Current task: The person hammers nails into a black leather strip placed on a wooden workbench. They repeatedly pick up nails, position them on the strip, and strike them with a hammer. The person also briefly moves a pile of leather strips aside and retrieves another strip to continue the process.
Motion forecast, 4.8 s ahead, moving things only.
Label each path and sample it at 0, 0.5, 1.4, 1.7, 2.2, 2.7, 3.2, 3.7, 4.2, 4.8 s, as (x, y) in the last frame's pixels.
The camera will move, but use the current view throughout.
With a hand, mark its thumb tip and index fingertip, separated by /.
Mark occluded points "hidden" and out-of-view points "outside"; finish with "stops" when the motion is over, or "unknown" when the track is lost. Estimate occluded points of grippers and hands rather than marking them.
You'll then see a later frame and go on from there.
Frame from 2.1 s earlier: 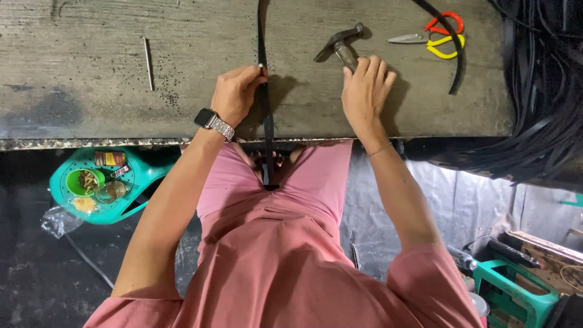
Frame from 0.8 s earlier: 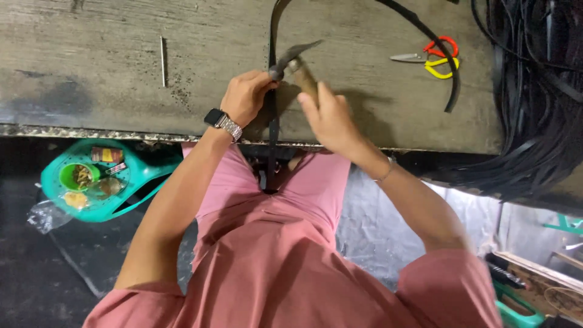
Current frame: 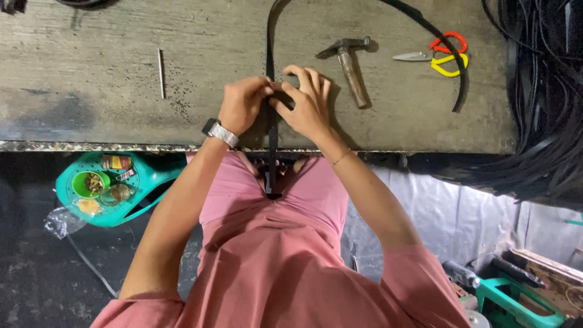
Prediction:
hammer with wooden handle: (349, 67) (349, 67) (349, 67) (349, 67) (349, 67) (354, 57) (375, 64) (356, 45) (358, 60) (358, 60)
small metal hole punch: (271, 87) (251, 65) (261, 68) (264, 73) (268, 72) (269, 75) (271, 73) (269, 74) (272, 80) (231, 71)
left hand: (266, 87)/(270, 86) (257, 65)/(256, 72) (261, 73)/(261, 77) (265, 77)/(263, 78) (268, 77)/(264, 82) (269, 80)/(267, 80) (269, 78)/(267, 80) (269, 80)/(269, 75) (274, 87)/(274, 77) (242, 73)/(248, 80)
right hand: (272, 99)/(278, 93) (271, 103)/(269, 77) (270, 107)/(268, 72) (270, 106)/(269, 74) (331, 73)/(344, 56) (328, 86)/(338, 76) (327, 88)/(337, 78) (349, 60)/(364, 53) (273, 93)/(273, 86) (270, 116)/(265, 99)

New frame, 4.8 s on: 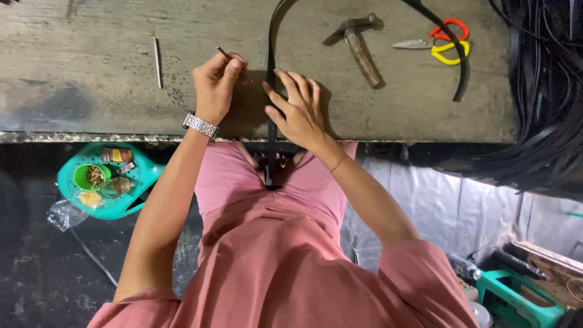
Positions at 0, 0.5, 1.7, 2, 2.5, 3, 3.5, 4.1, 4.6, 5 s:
hammer with wooden handle: (359, 48) (359, 48) (359, 48) (354, 43) (297, 74) (316, 76) (341, 64) (348, 43) stops
small metal hole punch: (229, 57) (253, 65) (263, 67) (266, 70) (273, 72) (279, 73) (274, 76) (270, 72) (249, 51) (252, 50)
left hand: (239, 59)/(245, 67) (262, 67)/(262, 72) (262, 70)/(266, 80) (259, 76)/(269, 82) (263, 80)/(270, 86) (267, 77)/(266, 86) (272, 76)/(266, 84) (269, 72)/(271, 75) (259, 50)/(261, 56) (258, 53)/(262, 61)
right hand: (268, 104)/(264, 87) (268, 109)/(267, 72) (348, 66)/(366, 47) (358, 61)/(364, 49) (302, 96)/(312, 98) (314, 99)/(325, 97) (338, 79)/(354, 76) (270, 89)/(275, 83) (268, 92)/(267, 51) (268, 91)/(266, 50)

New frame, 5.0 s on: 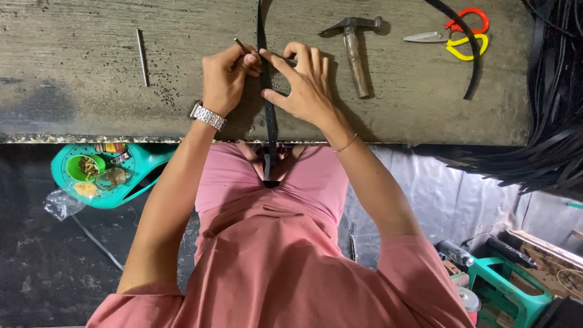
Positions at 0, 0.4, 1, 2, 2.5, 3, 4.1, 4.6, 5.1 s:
hammer with wooden handle: (354, 55) (354, 55) (354, 55) (387, 85) (360, 45) (353, 54) stops
small metal hole punch: (246, 49) (248, 50) (260, 58) (270, 63) (268, 64) hidden (268, 67) (266, 62) (264, 58)
left hand: (254, 53)/(258, 61) (253, 55)/(258, 66) (259, 62)/(254, 77) (266, 67)/(263, 72) (270, 75)/(263, 72) (265, 95)/(255, 91) (269, 89)/(256, 87) (261, 72)/(252, 67) (263, 61)/(265, 61)
right hand: (265, 92)/(263, 49) (264, 92)/(263, 50) (313, 65)/(329, 42) (334, 110)/(343, 111) (355, 65)/(369, 57) (353, 69)/(364, 63) (292, 104)/(289, 93) (320, 94)/(319, 90) (263, 87)/(274, 76)

